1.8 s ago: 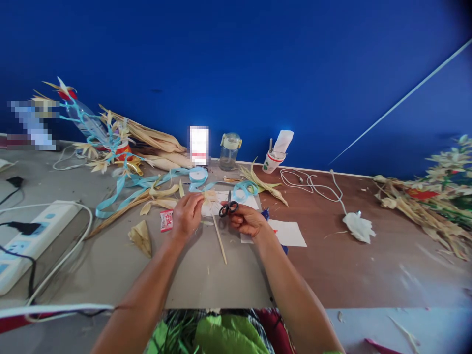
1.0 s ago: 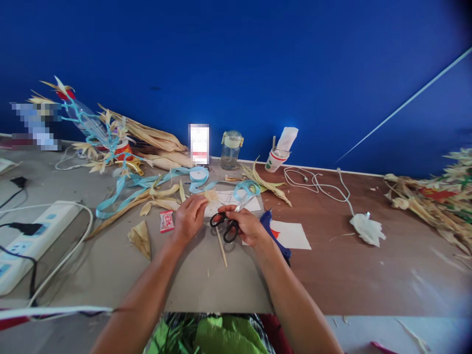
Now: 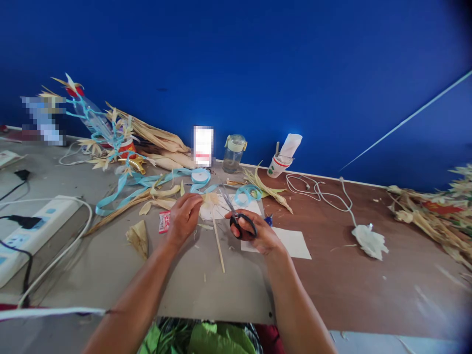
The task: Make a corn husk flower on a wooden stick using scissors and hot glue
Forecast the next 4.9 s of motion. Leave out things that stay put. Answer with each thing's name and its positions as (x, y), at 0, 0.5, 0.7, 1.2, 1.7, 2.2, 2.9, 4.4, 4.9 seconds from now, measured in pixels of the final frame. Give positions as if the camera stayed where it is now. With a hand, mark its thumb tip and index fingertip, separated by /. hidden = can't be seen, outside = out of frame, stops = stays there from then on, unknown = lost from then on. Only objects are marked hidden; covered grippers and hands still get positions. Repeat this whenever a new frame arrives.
black-handled scissors: (235, 215) (238, 227) stops
small pale corn husk strip: (202, 201) (205, 202) (208, 204) (210, 206) (210, 207) (210, 207) (209, 205) stops
left hand: (199, 204)/(205, 202) (200, 203)/(206, 202) (203, 204)/(208, 205) stops
right hand: (239, 220)/(228, 219) (251, 233)/(236, 239) (253, 237)/(237, 242) (254, 240)/(237, 242) (251, 244)/(237, 244) (248, 246)/(237, 245) (243, 250)/(238, 243) (244, 244)/(236, 241) (244, 244)/(236, 243)

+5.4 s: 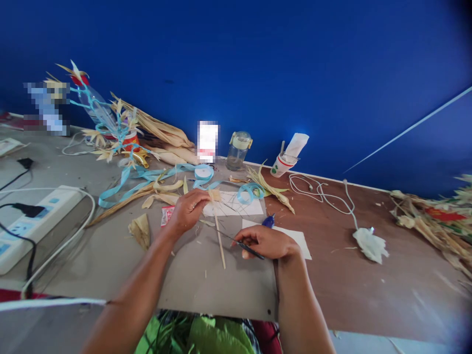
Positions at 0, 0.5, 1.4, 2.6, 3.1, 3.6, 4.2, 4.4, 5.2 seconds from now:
black-handled scissors: (240, 245) (238, 212) (232, 206) stops
small pale corn husk strip: (210, 198) (204, 195) (205, 195) (206, 196) (210, 199) (216, 204) (219, 207) stops
left hand: (207, 200)/(211, 202) (202, 197)/(204, 197) (207, 196)/(204, 197) (208, 197)/(205, 198) (211, 199)/(207, 199) (214, 203)/(211, 203) (218, 206)/(215, 206) stops
right hand: (240, 257)/(233, 249) (237, 222)/(237, 212) (232, 214)/(233, 212) (229, 213)/(234, 212) (236, 212)/(227, 211) (228, 211)/(223, 212) (227, 213)/(223, 217) (232, 212)/(225, 210) (221, 214)/(219, 208)

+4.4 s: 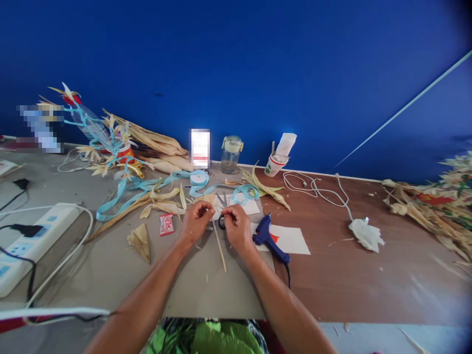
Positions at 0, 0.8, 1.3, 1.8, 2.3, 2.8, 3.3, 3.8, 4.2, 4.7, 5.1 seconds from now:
small pale corn husk strip: (215, 210) (215, 214) (216, 213) (215, 213) (214, 210) (214, 209) (180, 189) (190, 190) (193, 193) (197, 195) (215, 209)
small pale corn husk strip: (206, 228) (206, 228) (206, 228) (206, 228) (206, 228) (206, 228) (206, 228) (206, 228) (201, 225) (215, 204) (221, 205)
left hand: (215, 210)/(212, 210) (216, 210)/(212, 210) (218, 211)/(214, 209) (218, 211)/(216, 210) (217, 211)/(216, 214) (218, 211)/(217, 211) (188, 192)/(186, 194) (193, 196)/(195, 196) (195, 197)/(196, 199) (201, 201)/(200, 201) (217, 213)/(218, 214)
right hand: (228, 215)/(221, 213) (218, 218)/(216, 212) (217, 218)/(215, 220) (216, 218)/(216, 221) (215, 219)/(215, 222) (217, 218)/(216, 219) (226, 214)/(222, 213) (216, 222)/(210, 222) (203, 227)/(201, 226) (215, 205)/(217, 208) (224, 204)/(227, 206)

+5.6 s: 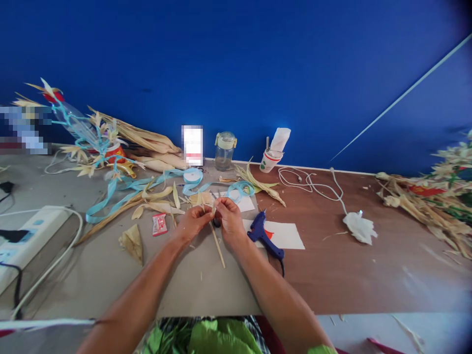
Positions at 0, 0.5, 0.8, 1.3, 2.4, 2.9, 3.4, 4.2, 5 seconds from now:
black-handled scissors: (217, 216) (217, 216) (217, 216) (217, 216) (217, 216) (217, 216) (217, 216) (221, 212) (207, 220)
small pale corn husk strip: (212, 209) (211, 209) (210, 214) (214, 211) (192, 202) (207, 211) (193, 202) stops
left hand: (216, 213)/(214, 216) (215, 214)/(210, 220) (215, 219)/(209, 226) (213, 211)/(213, 214) (205, 204)/(201, 207) (210, 207)/(208, 209) (204, 202)/(200, 206) stops
right hand: (215, 202)/(218, 205) (216, 206)/(213, 203) (216, 214)/(213, 211) (220, 203)/(223, 205) (217, 205)/(218, 209) (214, 205)/(215, 209) (217, 208)/(217, 209) (225, 217)/(228, 211) (225, 206)/(225, 204)

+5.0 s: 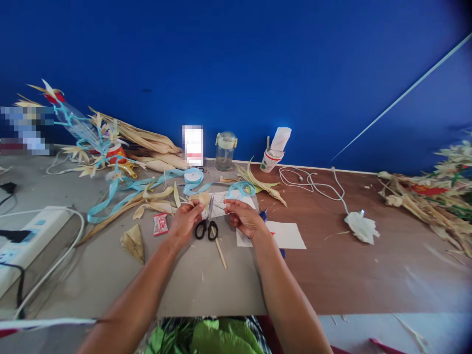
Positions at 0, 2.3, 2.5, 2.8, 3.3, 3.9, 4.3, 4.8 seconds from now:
black-handled scissors: (208, 219) (215, 206) (216, 208) (206, 213) stops
small pale corn husk strip: (194, 203) (203, 206) (200, 204) (194, 199) stops
left hand: (206, 204)/(201, 208) (201, 203)/(199, 209) (201, 202)/(201, 209) (195, 200)/(195, 206) stops
right hand: (226, 206)/(225, 203) (209, 215)/(210, 202) (210, 217)/(208, 202) (208, 226)/(204, 214) (212, 226)/(204, 214) (212, 225)/(203, 219) (209, 226)/(202, 216) (210, 225)/(203, 221)

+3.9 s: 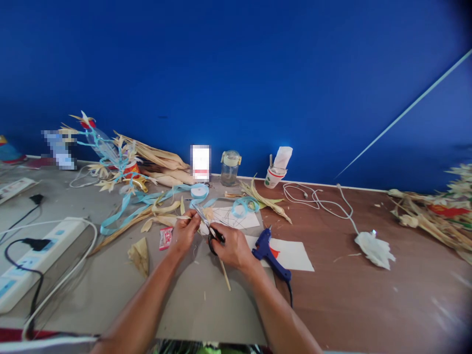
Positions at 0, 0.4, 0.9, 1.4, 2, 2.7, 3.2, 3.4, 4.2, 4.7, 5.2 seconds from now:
black-handled scissors: (209, 227) (209, 227) (208, 228) (208, 228) (222, 221) (223, 221) (221, 222) (226, 218) (227, 218) (223, 221) (223, 221)
small pale corn husk strip: (199, 216) (199, 216) (199, 217) (197, 216) (207, 222) (211, 228) (210, 227) (207, 222) (203, 223) (218, 235) (195, 222)
left hand: (200, 214)/(200, 219) (200, 215)/(200, 220) (199, 215)/(198, 219) (198, 213)/(198, 220) (211, 221)/(207, 229) (213, 220)/(209, 225) (210, 219)/(209, 223) (212, 220)/(209, 224) (212, 225)/(210, 229) (216, 231)/(213, 235) (209, 220)/(209, 222)
right hand: (216, 240)/(208, 234) (214, 241)/(207, 231) (215, 241)/(207, 236) (216, 240)/(207, 236) (218, 227)/(219, 217) (214, 229)/(221, 215) (218, 230)/(220, 217) (222, 226)/(224, 213) (232, 229)/(233, 216) (229, 229)/(228, 228) (226, 229)/(228, 225)

